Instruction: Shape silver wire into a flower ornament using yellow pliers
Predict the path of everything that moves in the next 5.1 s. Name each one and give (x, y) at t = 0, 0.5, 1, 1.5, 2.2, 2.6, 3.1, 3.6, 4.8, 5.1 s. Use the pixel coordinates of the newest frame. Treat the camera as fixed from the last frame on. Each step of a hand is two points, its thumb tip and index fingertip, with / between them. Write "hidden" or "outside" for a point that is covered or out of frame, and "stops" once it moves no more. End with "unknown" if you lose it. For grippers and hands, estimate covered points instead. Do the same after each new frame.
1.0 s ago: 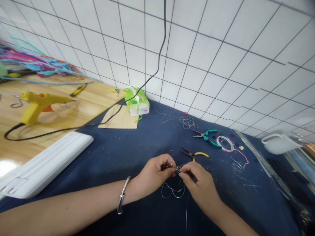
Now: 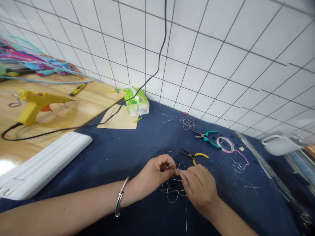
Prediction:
silver wire flower ornament: (174, 184) (173, 183) (174, 180) (176, 184) (175, 185) (175, 185) (173, 186) (172, 192) (173, 189) (171, 189)
left hand: (177, 172)/(175, 169) (175, 172)/(174, 171) (177, 171)/(181, 169) (177, 168)/(177, 167) (178, 169)/(176, 168) (178, 171)/(177, 170) (178, 171)/(174, 172) (179, 176)/(175, 176) stops
right hand: (184, 176)/(182, 176) (183, 176)/(182, 183) (186, 169)/(185, 177) (187, 169)/(188, 178) (185, 170)/(188, 181) (186, 170)/(186, 182) (183, 177)/(183, 178) (180, 183)/(180, 183) (184, 179)/(183, 181) (185, 179)/(183, 182)

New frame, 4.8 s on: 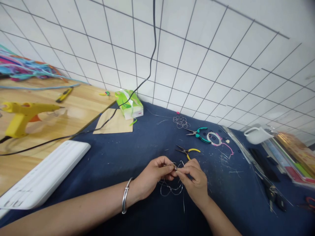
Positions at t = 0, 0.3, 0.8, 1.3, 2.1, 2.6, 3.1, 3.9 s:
left hand: (175, 166)/(174, 168) (174, 166)/(173, 168) (173, 166)/(170, 167) (174, 168)/(170, 169) (174, 172)/(170, 173) (172, 170)/(169, 173) (170, 170)/(170, 174) (170, 168)/(168, 169)
right hand: (180, 171)/(179, 173) (180, 172)/(179, 174) (179, 171)/(178, 174) (179, 172)/(178, 175) (179, 175)/(176, 177) stops

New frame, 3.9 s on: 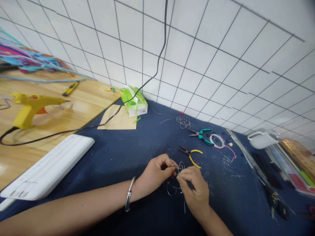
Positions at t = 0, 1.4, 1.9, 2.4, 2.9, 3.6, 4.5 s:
silver wire flower ornament: (175, 180) (170, 158) (169, 156) (170, 158) stops
yellow-handled pliers: (189, 153) (192, 146) (183, 159) stops
left hand: (174, 168)/(172, 170) (169, 148)/(165, 149) (169, 147)/(165, 148) (170, 150)/(166, 150) (170, 149)/(166, 150) (169, 149)/(166, 150) (171, 152)/(167, 150)
right hand: (182, 178)/(180, 180) (191, 148)/(192, 149) (185, 164)/(183, 162) (183, 166)/(183, 164) (185, 164)/(183, 164) (185, 162)/(182, 163) (184, 165)/(182, 161)

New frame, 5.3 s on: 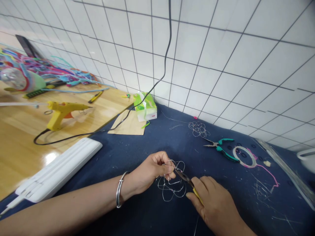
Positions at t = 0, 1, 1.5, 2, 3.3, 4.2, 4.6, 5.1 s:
right hand: (190, 193)/(191, 182) (192, 191)/(193, 179) (196, 194)/(195, 179) (195, 186)/(193, 177) (194, 188)/(191, 180) stops

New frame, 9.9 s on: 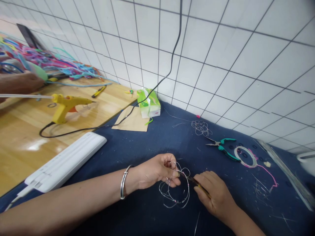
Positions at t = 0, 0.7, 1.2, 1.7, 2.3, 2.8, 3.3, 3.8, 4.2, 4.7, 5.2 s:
silver wire flower ornament: (175, 186) (174, 188) (175, 188) (175, 180) (175, 178) (175, 180) (173, 182) (172, 181) (173, 180) (173, 181) (172, 182)
yellow-handled pliers: (195, 182) (195, 181) (195, 181) (192, 176) (192, 174) (193, 176) (192, 178) stops
right hand: (197, 188)/(193, 180) (198, 189)/(194, 180) (197, 187)/(194, 182) (195, 181)/(192, 177) (195, 181)/(192, 175) (195, 182)/(192, 175) stops

